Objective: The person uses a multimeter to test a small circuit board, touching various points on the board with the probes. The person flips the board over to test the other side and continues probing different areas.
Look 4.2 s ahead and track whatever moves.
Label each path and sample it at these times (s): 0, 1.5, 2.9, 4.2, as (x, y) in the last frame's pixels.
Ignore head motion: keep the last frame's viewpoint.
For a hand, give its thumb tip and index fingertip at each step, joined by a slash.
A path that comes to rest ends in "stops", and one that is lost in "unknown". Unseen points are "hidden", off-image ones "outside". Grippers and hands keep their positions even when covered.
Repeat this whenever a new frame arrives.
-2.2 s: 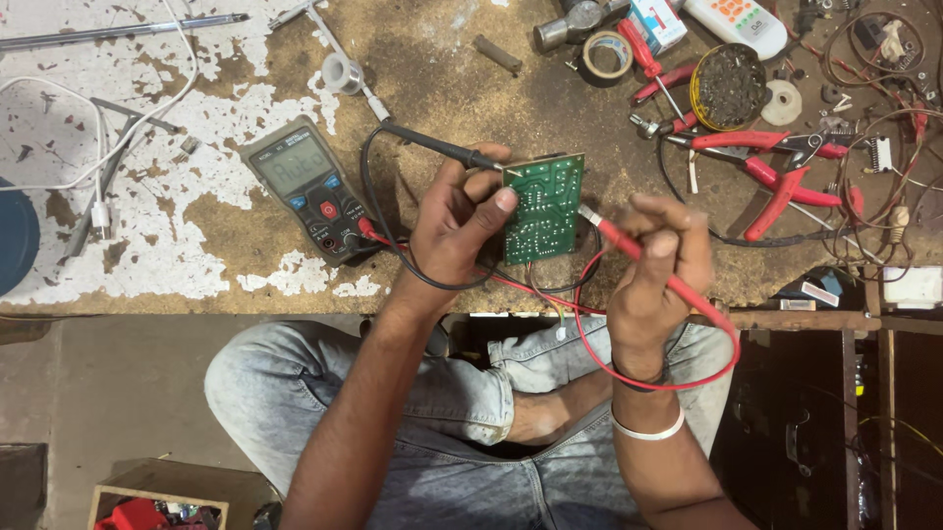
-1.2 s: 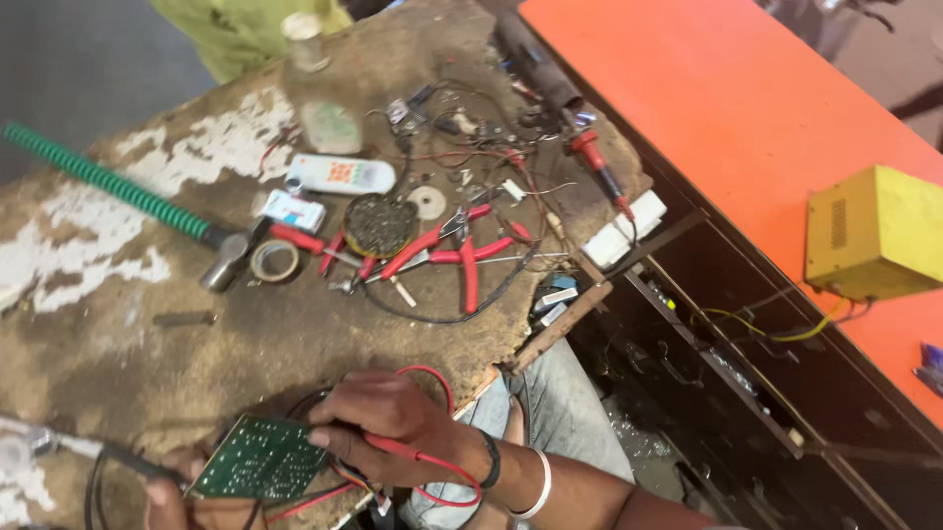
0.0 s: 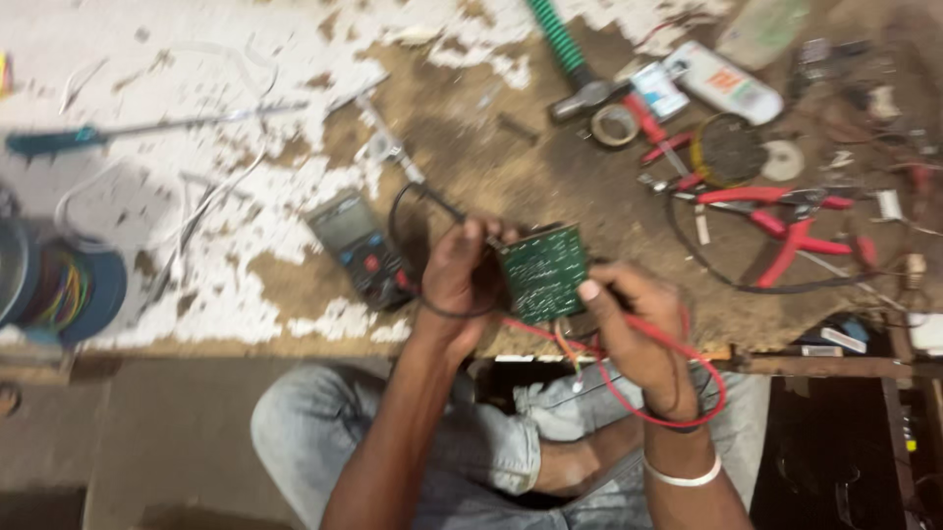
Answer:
green circuit board: (544, 274) (540, 285) (541, 280) (557, 259)
left hand: (467, 226)/(489, 232) (467, 227)/(490, 222) (473, 222)/(498, 219) (482, 239)/(502, 227)

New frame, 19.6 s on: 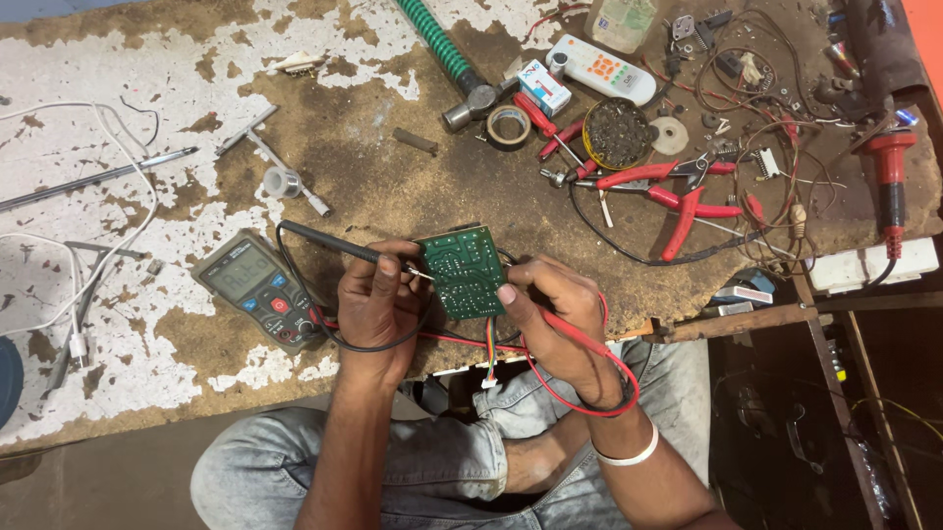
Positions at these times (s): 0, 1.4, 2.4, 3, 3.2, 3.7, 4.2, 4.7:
left hand: (387, 262)/(407, 251) (387, 261)/(408, 250) (387, 261)/(407, 252) (396, 266)/(409, 249) (399, 268)/(404, 238) (406, 269)/(406, 234) (414, 266)/(412, 238) (415, 265)/(415, 240)

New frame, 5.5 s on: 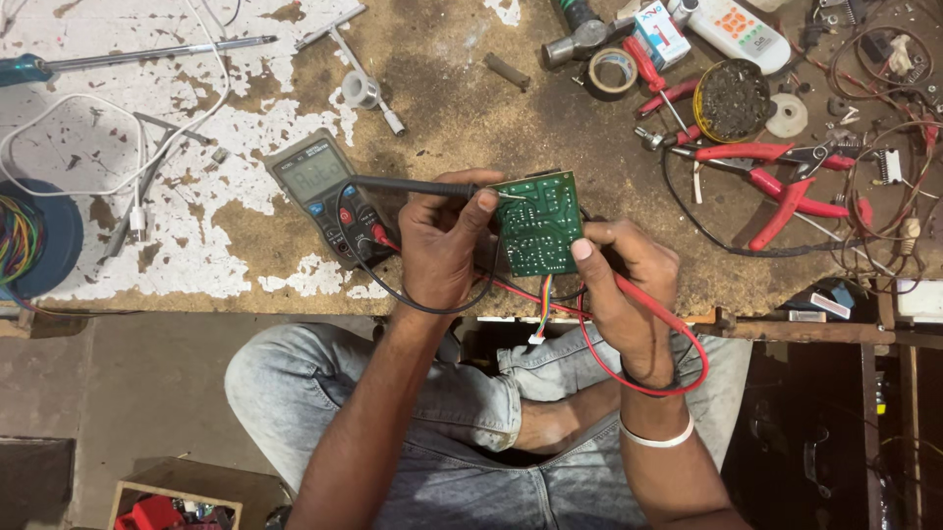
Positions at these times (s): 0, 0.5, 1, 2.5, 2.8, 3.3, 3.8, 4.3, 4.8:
red multimeter probe: (637, 294) (636, 294) (636, 294) (647, 263) (638, 227) (644, 224) (641, 231) (635, 233) (633, 240)
right hand: (576, 239)/(578, 235) (574, 239)/(576, 232) (573, 239)/(574, 233) (617, 229)/(627, 217) (614, 229)/(630, 209) (620, 225)/(630, 208) (609, 231)/(616, 209) (605, 231)/(612, 211) (604, 239)/(608, 222)

